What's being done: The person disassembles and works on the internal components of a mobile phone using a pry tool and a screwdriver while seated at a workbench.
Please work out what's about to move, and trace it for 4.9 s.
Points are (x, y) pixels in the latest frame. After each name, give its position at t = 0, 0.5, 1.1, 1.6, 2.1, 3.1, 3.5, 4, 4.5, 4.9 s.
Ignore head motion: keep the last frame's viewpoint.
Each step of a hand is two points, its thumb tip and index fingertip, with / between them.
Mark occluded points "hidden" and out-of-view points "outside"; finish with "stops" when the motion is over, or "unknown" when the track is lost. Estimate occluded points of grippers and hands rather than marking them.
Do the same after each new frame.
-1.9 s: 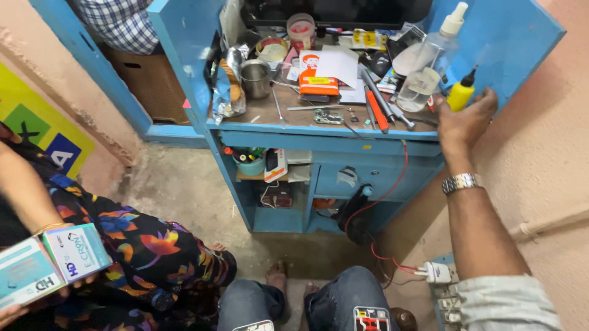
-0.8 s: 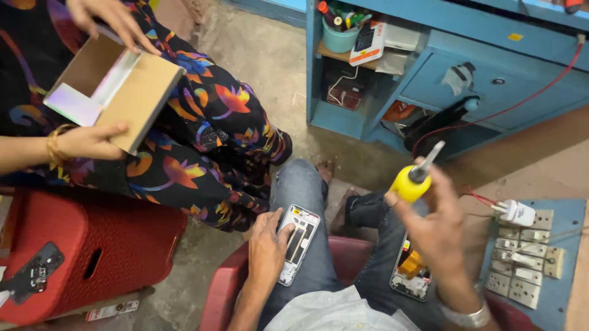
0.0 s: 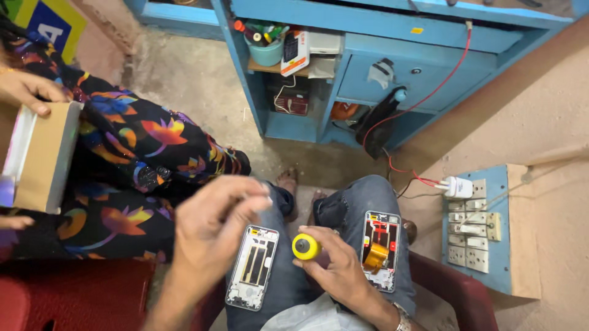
yellow glue bottle with black nozzle: (306, 246) (358, 240) (366, 227) (334, 225) (335, 228) (332, 226) (326, 224) (325, 225) (355, 202) (526, 16)
white phone frame with black strips: (253, 267) (253, 267) (253, 267) (272, 257) (281, 264) (281, 263) (281, 262) (279, 263) (278, 258) (255, 249)
left hand: (260, 201)/(259, 192) outside (272, 93)/(265, 76) (281, 275)/(256, 238) (296, 284)/(285, 240) (293, 285)/(292, 245) (293, 285)/(292, 243) (293, 286)/(290, 244) (290, 278)/(286, 236) (260, 236)/(258, 235)
right hand: (299, 262)/(305, 229) (345, 254)/(358, 220) (354, 241)/(368, 211) (327, 237)/(331, 209) (335, 243)/(332, 214) (345, 240)/(321, 213) (340, 239)/(314, 212) (339, 239)/(312, 213) (349, 221)/(351, 182) (514, 17)/outside

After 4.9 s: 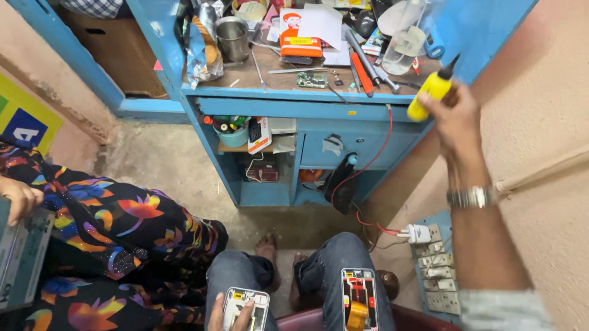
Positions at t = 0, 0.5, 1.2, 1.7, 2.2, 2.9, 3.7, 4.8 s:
yellow glue bottle with black nozzle: (431, 94) (437, 61) (442, 62) (439, 68) stops
white phone frame with black strips: (244, 316) (241, 317) (256, 310) (265, 299) (209, 305) outside (274, 304) (274, 292)
orange utility knife: (362, 73) (362, 73) (362, 73) (363, 70) hidden hidden (308, 246) (323, 256)
left hand: (249, 303)/(247, 301) (246, 309)/(245, 301) (273, 322)/(261, 292) (282, 320)/(272, 271) (237, 316)/(180, 273) (269, 324)/(246, 286) (278, 290)/(255, 255) (275, 262)/(272, 243)
right hand: (422, 96)/(434, 79) (415, 70)/(449, 54) (411, 78)/(436, 66) (373, 87)/(380, 84) unknown

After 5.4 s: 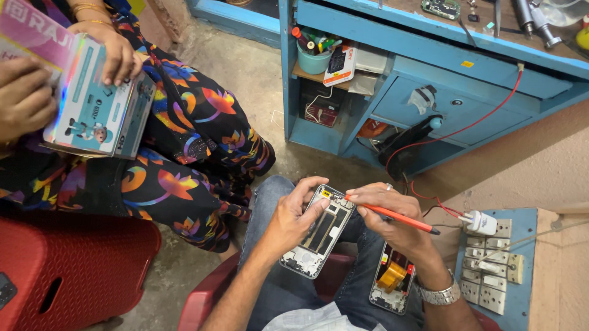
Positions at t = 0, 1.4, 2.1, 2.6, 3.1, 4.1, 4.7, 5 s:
white phone frame with black strips: (318, 232) (302, 222) (296, 219) (297, 218) (295, 219) (296, 204) stops
orange utility knife: (392, 214) outside outside outside outside hidden hidden hidden
left hand: (326, 203)/(326, 182) (296, 211)/(293, 190) (292, 212)/(286, 191) (291, 211)/(286, 193) (289, 214)/(284, 195) (293, 196)/(288, 179) stops
right hand: (359, 209)/(353, 198) (465, 5)/outside outside (466, 5)/(470, 9) (472, 8)/(474, 7) outside outside outside

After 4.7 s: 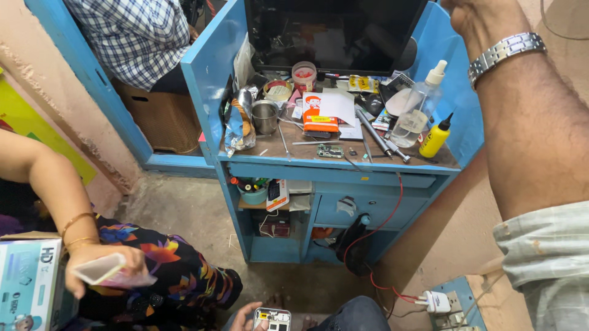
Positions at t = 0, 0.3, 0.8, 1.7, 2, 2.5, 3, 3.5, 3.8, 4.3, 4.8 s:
white phone frame with black strips: (271, 322) (273, 321) (274, 322) (288, 319) outside outside outside outside (300, 329) (298, 309) (299, 308)
orange utility knife: hidden hidden hidden (423, 157) (372, 273) (370, 291) (361, 291) (357, 309) (352, 302) (448, 231) (443, 216)
left hand: (269, 314)/(260, 297) (267, 315)/(259, 298) (269, 317)/(261, 298) (281, 301)/(275, 279) (293, 295)/(290, 275) (297, 300)/(294, 280) (298, 304)/(296, 284) (298, 309)/(295, 288) (294, 304)/(289, 283) (291, 294)/(285, 274) (292, 290)/(285, 270)
right hand: outside outside/(441, 2) outside/(437, 4) (400, 138)/(378, 158) (332, 277)/(326, 273) (326, 292)/(325, 281) (325, 300)/(322, 291) (319, 309)/(317, 301) (318, 300)/(317, 292) (403, 191)/(421, 184) (391, 186)/(408, 179)

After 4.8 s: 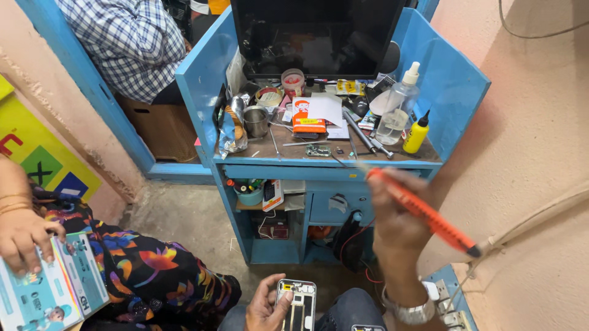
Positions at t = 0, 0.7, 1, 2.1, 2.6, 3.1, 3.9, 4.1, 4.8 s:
white phone frame with black strips: (296, 312) (302, 327) (301, 324) (301, 325) (301, 326) (301, 317) (310, 294) (313, 299) (314, 310)
orange utility knife: (422, 211) (359, 299) (353, 302) (344, 315) (344, 314) (366, 287) (359, 277) (363, 283) (366, 290)
left hand: (289, 294)/(282, 275) (295, 294)/(290, 277) (298, 290)/(292, 272) (297, 293)/(289, 274) (296, 293)/(289, 274) (293, 282)/(286, 266) (304, 260)/(299, 245) (306, 265)/(301, 250) (308, 276)/(303, 257)
right hand: (375, 185)/(390, 178) (326, 290)/(327, 281) (321, 290)/(321, 282) (315, 296)/(316, 287) (314, 295)/(315, 287) (334, 276)/(335, 269) (332, 275)/(326, 269) (335, 283)/(331, 274) (337, 288)/(332, 279)

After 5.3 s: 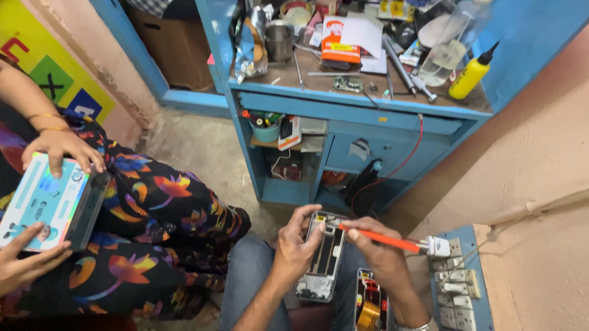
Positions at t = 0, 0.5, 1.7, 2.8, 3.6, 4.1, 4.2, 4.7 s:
orange utility knife: (382, 238) (370, 264) (369, 268) (364, 271) (370, 266) (365, 268) (366, 268) (376, 273)
right hand: (351, 234)/(343, 226) (342, 246)/(338, 237) (340, 251)/(338, 240) (338, 249)/(336, 239) (342, 246)/(339, 236) (343, 252)/(336, 241) (343, 251)/(337, 241) (349, 254)/(347, 243)

